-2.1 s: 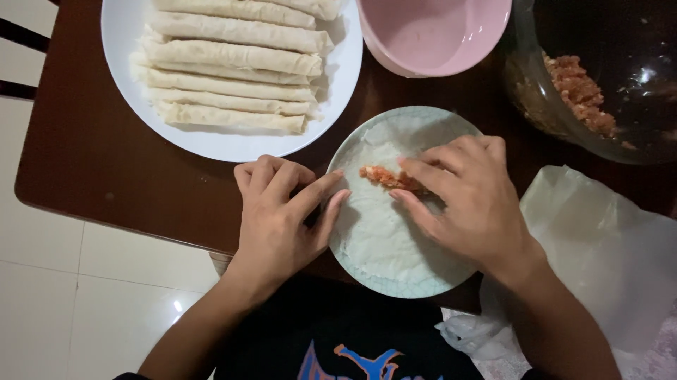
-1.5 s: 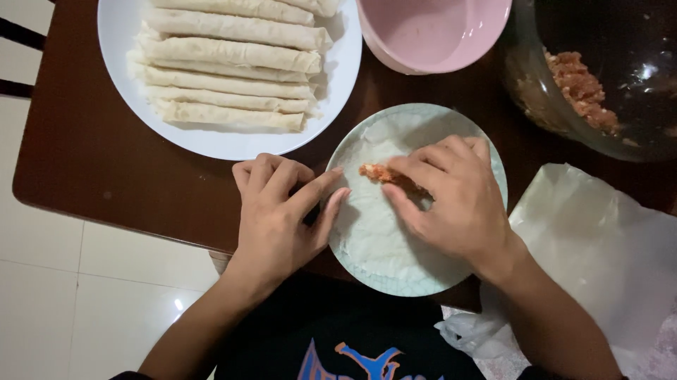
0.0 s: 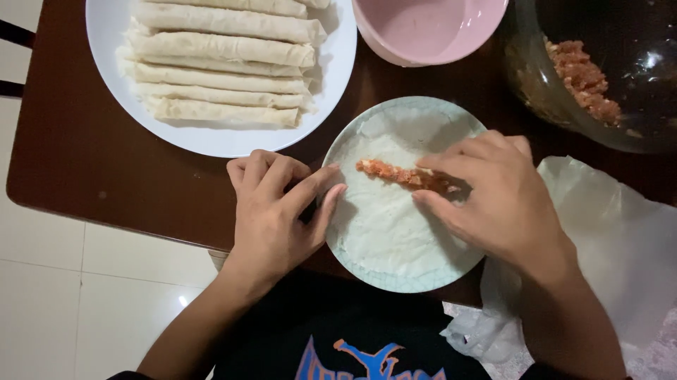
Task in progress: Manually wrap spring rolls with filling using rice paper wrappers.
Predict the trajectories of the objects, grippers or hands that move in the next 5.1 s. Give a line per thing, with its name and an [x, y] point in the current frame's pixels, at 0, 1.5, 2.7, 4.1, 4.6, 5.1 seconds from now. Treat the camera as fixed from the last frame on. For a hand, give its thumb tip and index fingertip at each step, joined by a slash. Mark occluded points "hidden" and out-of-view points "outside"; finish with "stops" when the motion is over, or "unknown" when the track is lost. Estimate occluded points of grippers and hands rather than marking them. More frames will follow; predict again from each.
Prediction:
strip of orange meat filling: [408, 176] [403, 176] [403, 175] [409, 175] [401, 173] [389, 165]
left hand: [340, 190]/[337, 169] [339, 191]/[334, 171] [336, 188]/[333, 168] [401, 182]/[406, 164] [369, 171]/[379, 141] [373, 175]/[379, 145]
right hand: [419, 199]/[423, 173] [435, 197]/[442, 178] [453, 199]/[455, 179] [414, 193]/[415, 171] [400, 195]/[413, 163] [392, 180]/[404, 158]

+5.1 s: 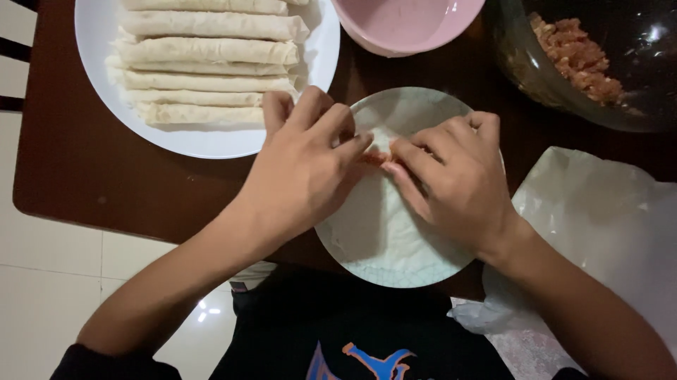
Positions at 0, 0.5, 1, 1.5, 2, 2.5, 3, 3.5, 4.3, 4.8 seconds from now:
strip of orange meat filling: [378, 158] [369, 152] [371, 153] [397, 159] [414, 164] [428, 170] [443, 173] [446, 171] [446, 174] [441, 171]
left hand: [363, 169]/[366, 139] [353, 160]/[365, 143] [353, 156]/[358, 144] [389, 171]/[386, 159] [409, 175]/[415, 164] [423, 179]/[427, 166] [437, 183]/[435, 171] [443, 183]/[439, 173] [444, 182]/[442, 171] [440, 184]/[437, 167]
right hand: [384, 174]/[393, 150] [376, 166]/[375, 149] [390, 174]/[378, 154] [404, 177]/[404, 153] [426, 182]/[427, 167] [438, 191]/[439, 166] [446, 187]/[448, 169] [465, 189]/[462, 176] [471, 196]/[458, 174] [452, 186]/[454, 165]

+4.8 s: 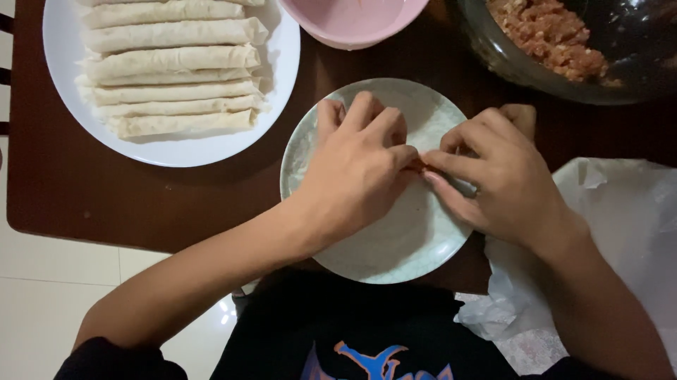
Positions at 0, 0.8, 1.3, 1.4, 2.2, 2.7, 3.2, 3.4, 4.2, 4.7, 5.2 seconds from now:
strip of orange meat filling: [415, 165] [400, 161] [371, 157] [372, 157] [339, 157] [327, 159] [325, 158] [327, 159] [390, 168] [435, 167] [444, 168]
thin white spring roll wrapper: [400, 205] [400, 205] [400, 205] [400, 205] [400, 205] [400, 205] [400, 205] [400, 205] [400, 205] [400, 205] [437, 209]
left hand: [414, 178]/[409, 161] [388, 170]/[387, 156] [315, 141]/[330, 121] [309, 153]/[328, 130] [275, 147]/[303, 115] [279, 164]/[307, 129] [330, 199]/[314, 158] [334, 197]/[320, 159] [338, 199]/[338, 158] [410, 177]/[438, 160] [427, 174]/[431, 169]
right hand: [429, 179]/[427, 158] [418, 182]/[415, 163] [397, 196]/[387, 162] [394, 198]/[383, 160] [376, 195]/[348, 158] [359, 194]/[328, 157] [355, 200]/[334, 158] [355, 199]/[338, 159] [451, 179]/[427, 145] [471, 195]/[452, 172] [473, 190]/[457, 165]

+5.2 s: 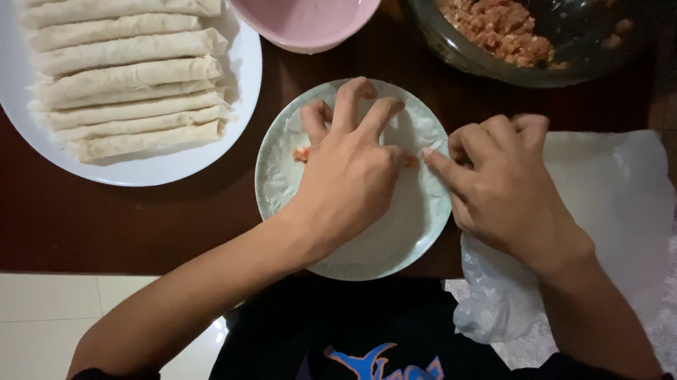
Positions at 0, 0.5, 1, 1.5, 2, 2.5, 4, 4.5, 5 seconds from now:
strip of orange meat filling: [407, 161] [306, 154] [319, 153] [319, 152] [398, 160] [380, 165] [350, 157] [364, 156] [364, 156]
thin white spring roll wrapper: [394, 203] [397, 208] [371, 200] [371, 200] [371, 200] [371, 200] [371, 200] [356, 192] [361, 191]
left hand: [393, 169]/[397, 163] [400, 170]/[400, 164] [428, 184]/[433, 170] [399, 175]/[409, 167] [379, 167]/[390, 155] [368, 177]/[368, 165] [308, 166]/[316, 146] [298, 128]/[307, 97] [324, 126]/[352, 71]
right hand: [440, 181]/[422, 158] [436, 183]/[426, 151] [460, 205]/[442, 181] [480, 188]/[446, 161] [459, 195]/[434, 163] [391, 183]/[389, 157] [386, 176]/[383, 158] [414, 135]/[421, 101] [418, 156]/[405, 123]

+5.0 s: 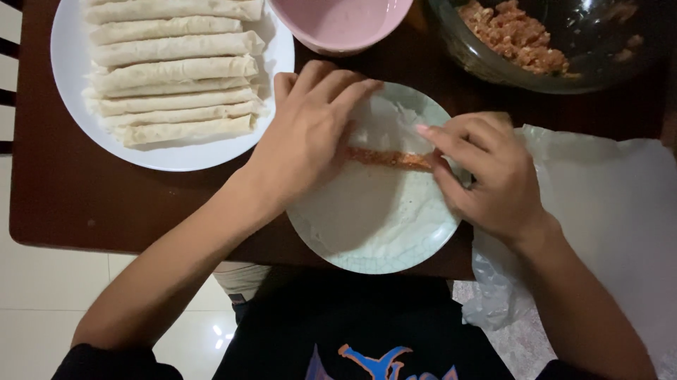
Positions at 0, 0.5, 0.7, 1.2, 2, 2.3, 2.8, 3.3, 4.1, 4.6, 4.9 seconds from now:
thin white spring roll wrapper: [377, 186] [381, 189] [383, 192] [374, 199] [373, 199] [371, 198] stops
left hand: [344, 128]/[373, 77] [356, 144]/[376, 127] [348, 152]/[370, 134] [339, 196]/[362, 172] [343, 218]/[364, 181] [341, 227]/[362, 178] [335, 228]/[342, 174] [347, 228]/[356, 177] [326, 219]/[328, 167] [341, 226]/[352, 176] [344, 224]/[353, 173]
right hand: [434, 160]/[422, 127] [418, 159]/[420, 91] [415, 157]/[403, 113] [409, 205]/[395, 176] [394, 208]/[377, 180] [397, 223]/[379, 180] [397, 229]/[382, 182] [393, 227]/[378, 176] [393, 224]/[375, 176] [392, 220]/[373, 173] [397, 211]/[372, 166]

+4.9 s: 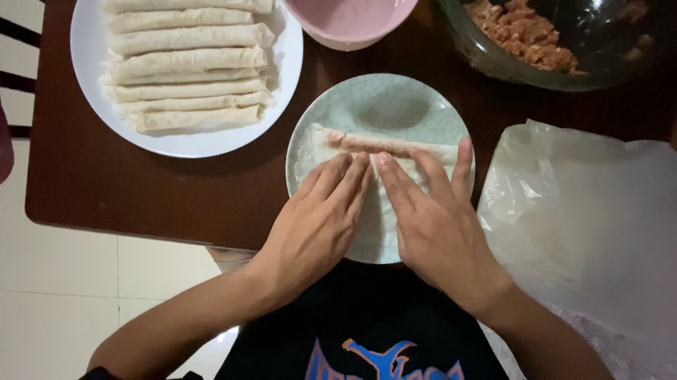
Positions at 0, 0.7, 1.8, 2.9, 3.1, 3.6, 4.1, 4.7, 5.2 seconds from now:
thin white spring roll wrapper: [377, 184] [381, 182] [367, 189] [365, 185] [365, 185] [364, 187] [382, 190] [386, 192] [394, 196]
left hand: [351, 214]/[361, 162] [342, 215]/[357, 163] [342, 157]/[353, 135] [324, 147]/[337, 129] [319, 143]/[331, 126] [334, 152]/[345, 134] [379, 157]/[395, 145] [386, 160]/[401, 140] [409, 159]/[420, 145]
right hand: [405, 203]/[382, 155] [449, 188]/[415, 161] [360, 157]/[357, 133] [357, 154]/[345, 135] [359, 156]/[337, 137] [360, 154]/[349, 130] [402, 161]/[403, 145] [411, 155]/[409, 142] [433, 161]/[436, 152]

